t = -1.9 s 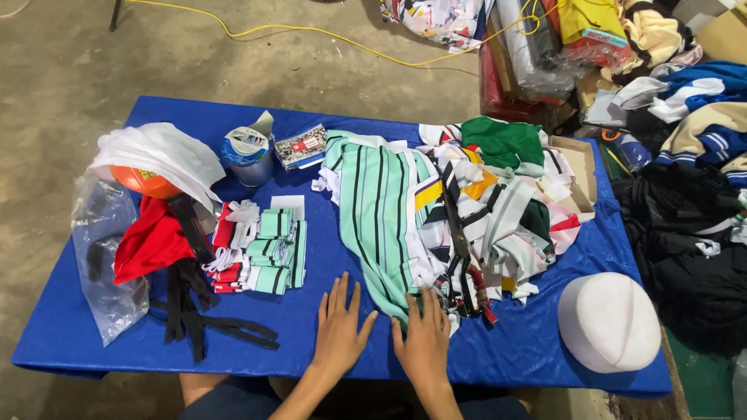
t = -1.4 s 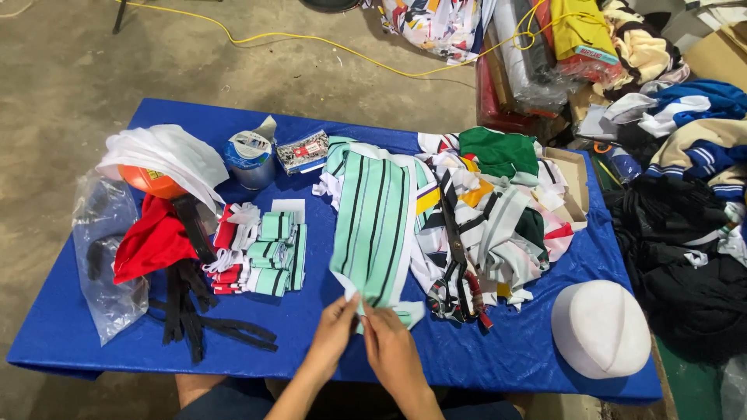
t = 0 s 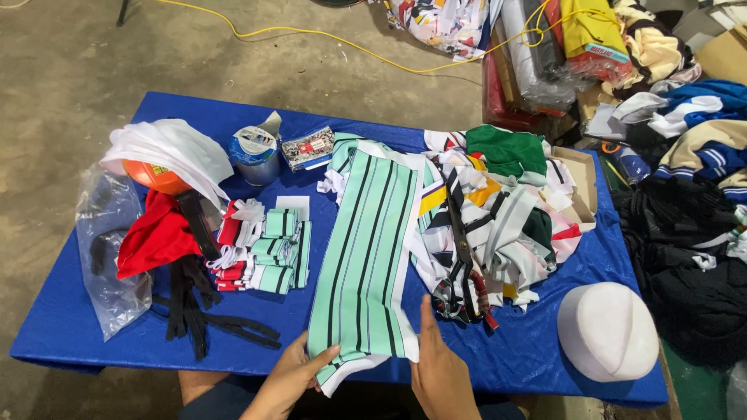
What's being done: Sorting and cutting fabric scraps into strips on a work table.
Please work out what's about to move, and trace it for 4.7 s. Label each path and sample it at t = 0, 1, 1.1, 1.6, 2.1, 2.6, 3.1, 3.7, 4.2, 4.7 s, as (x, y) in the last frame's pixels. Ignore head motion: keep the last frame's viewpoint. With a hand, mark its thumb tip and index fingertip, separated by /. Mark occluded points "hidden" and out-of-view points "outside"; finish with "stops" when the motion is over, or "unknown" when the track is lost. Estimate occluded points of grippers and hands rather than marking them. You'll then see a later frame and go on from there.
mint green striped fabric panel: (368, 254) (388, 211) (414, 172) (395, 201) (395, 201) (392, 205) stops
large black scissors with cloth-wrapped handles: (465, 254) (465, 254) (465, 254) (465, 254) (465, 254) (465, 254) (467, 251) (468, 265) (451, 263) (443, 279)
left hand: (338, 338)/(326, 329) (379, 190)/(378, 172) (395, 158)/(407, 132) (356, 269)/(361, 248) (359, 269)/(363, 251) (403, 303)/(401, 280) (418, 319)/(416, 284) (417, 318)/(415, 285) (413, 312)/(406, 278) (396, 294)/(386, 270)
right hand: (411, 351)/(417, 304) (443, 191)/(425, 192) (490, 178)/(469, 155) (406, 279)/(394, 268) (414, 275)/(403, 265) (453, 283)/(468, 281) (456, 279)/(468, 281) (468, 276)/(476, 290) (451, 272)/(452, 287) (451, 300)/(426, 313)

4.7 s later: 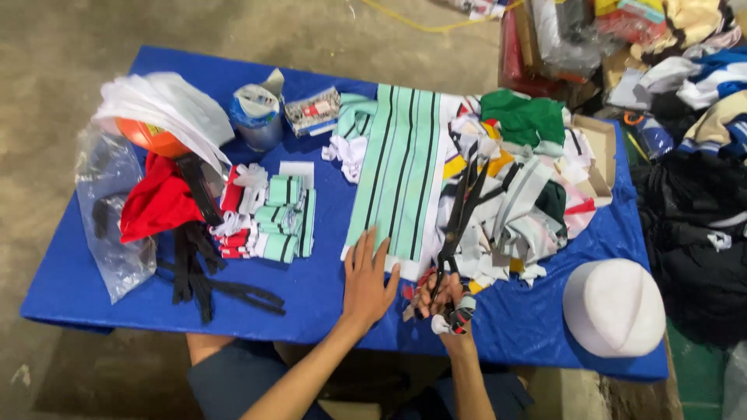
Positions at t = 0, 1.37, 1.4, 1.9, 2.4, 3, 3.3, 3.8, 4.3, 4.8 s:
large black scissors with cloth-wrapped handles: (449, 249) (409, 292) (407, 295) (398, 306) (386, 326) (431, 315) (455, 313) (415, 319) (398, 337) (406, 326)
left hand: (399, 262)/(389, 238) (356, 247)/(349, 246) (358, 247)/(352, 244) (356, 243)/(364, 236) (372, 225)/(370, 202) (385, 264)/(382, 232) (430, 291)/(424, 257) (361, 247)/(352, 240) (382, 216)/(376, 195) (370, 244)/(377, 230)
right hand: (455, 269)/(429, 282) (410, 316)/(401, 341) (407, 319)/(399, 344) (403, 334)/(387, 372) (395, 362)/(381, 389) (436, 354)/(410, 370) (461, 349)/(432, 364) (430, 388)/(402, 380) (419, 379)/(388, 400) (412, 399)/(386, 419)

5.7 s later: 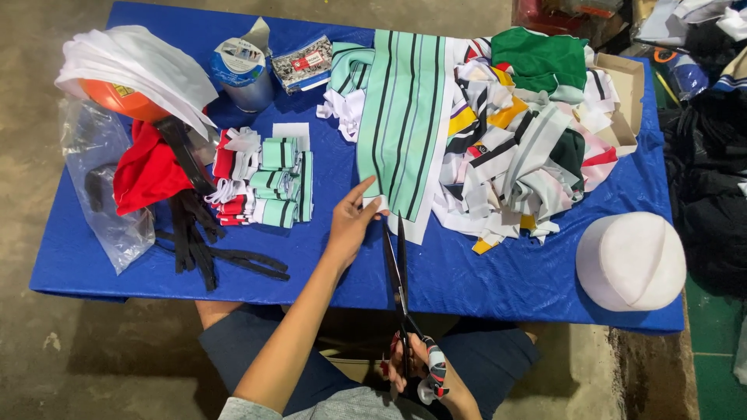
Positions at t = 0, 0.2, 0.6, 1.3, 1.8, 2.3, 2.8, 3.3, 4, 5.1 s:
large black scissors with cloth-wrapped handles: (400, 300) (404, 293) (396, 288) (433, 294) (424, 295) (416, 296) (402, 311) (396, 306) (392, 295) (396, 283)
left hand: (379, 200)/(372, 176) (386, 206)/(379, 180) (375, 218)/(367, 192) (374, 211)/(367, 190) (427, 241)/(426, 220) (364, 211)/(369, 202) (376, 198)/(379, 179) (364, 215)/(368, 203) (376, 225)/(379, 210) (380, 221)/(380, 214)
right hand: (408, 330)/(393, 365) (411, 323)/(395, 352) (401, 316)/(383, 353) (436, 326)/(409, 342) unknown

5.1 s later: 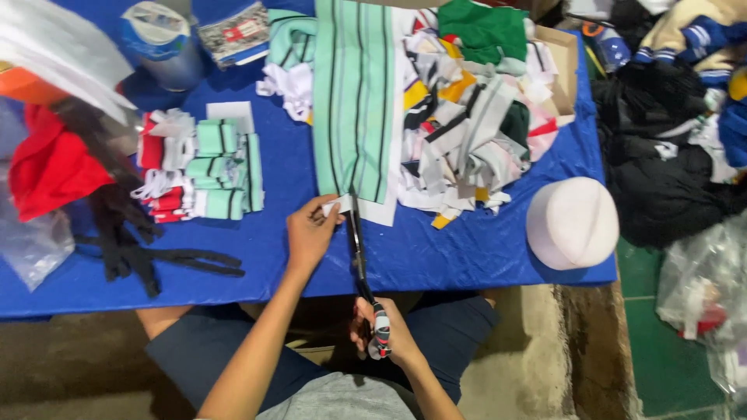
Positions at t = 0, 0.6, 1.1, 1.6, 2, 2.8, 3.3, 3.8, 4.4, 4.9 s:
large black scissors with cloth-wrapped handles: (361, 268) (355, 268) (378, 276) (356, 270) (355, 270) (353, 269) (352, 268) (351, 267) stops
left hand: (338, 206)/(337, 198) (332, 205)/(324, 184) stops
right hand: (354, 298)/(362, 322) (359, 300)/(356, 335) (379, 310)/(382, 338) (359, 305)/(362, 340) (351, 306)/(362, 333) (349, 305)/(361, 333) (347, 304)/(358, 331) (345, 301)/(358, 331) stops

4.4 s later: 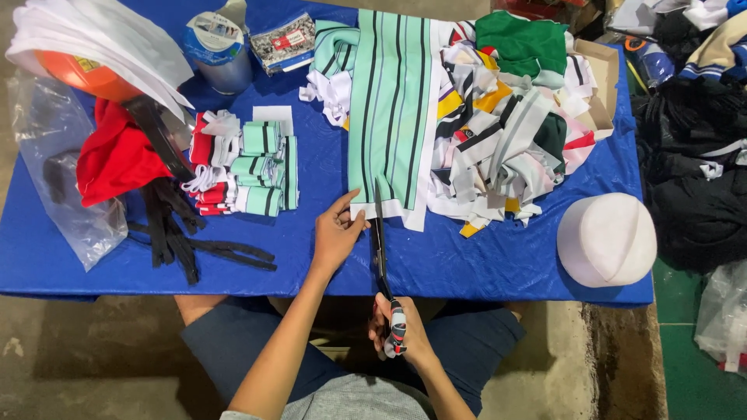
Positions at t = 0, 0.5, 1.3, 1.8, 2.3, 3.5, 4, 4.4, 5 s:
large black scissors with cloth-wrapped handles: (381, 261) (380, 262) (379, 250) (378, 247) (377, 247) (377, 247) (377, 243) stops
right hand: (376, 293)/(382, 327) (373, 293)/(380, 328) (375, 281)/(379, 317) (363, 296)/(377, 312) (369, 278)/(376, 313) (374, 277)/(377, 311) (374, 274)/(380, 309) (371, 275)/(378, 310) (371, 270)/(375, 305)

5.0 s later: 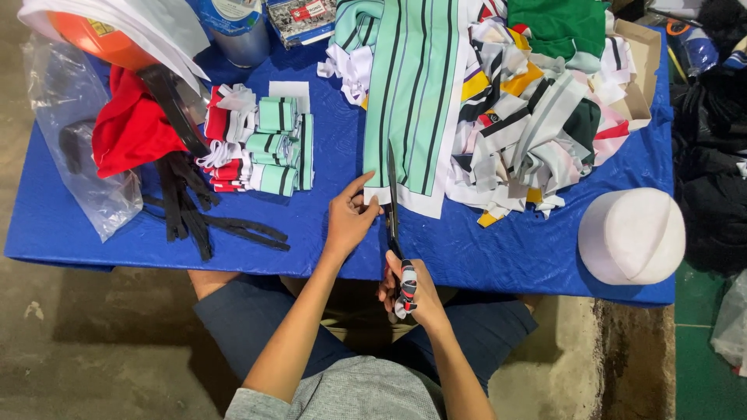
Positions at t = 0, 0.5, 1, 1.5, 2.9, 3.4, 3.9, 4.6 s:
left hand: (372, 201)/(371, 174) (373, 200)/(373, 173) (373, 200)/(372, 173) (388, 187)/(389, 167) (371, 156)/(377, 144) (384, 172)/(383, 156) (387, 180)/(384, 159) (386, 180)/(383, 158)

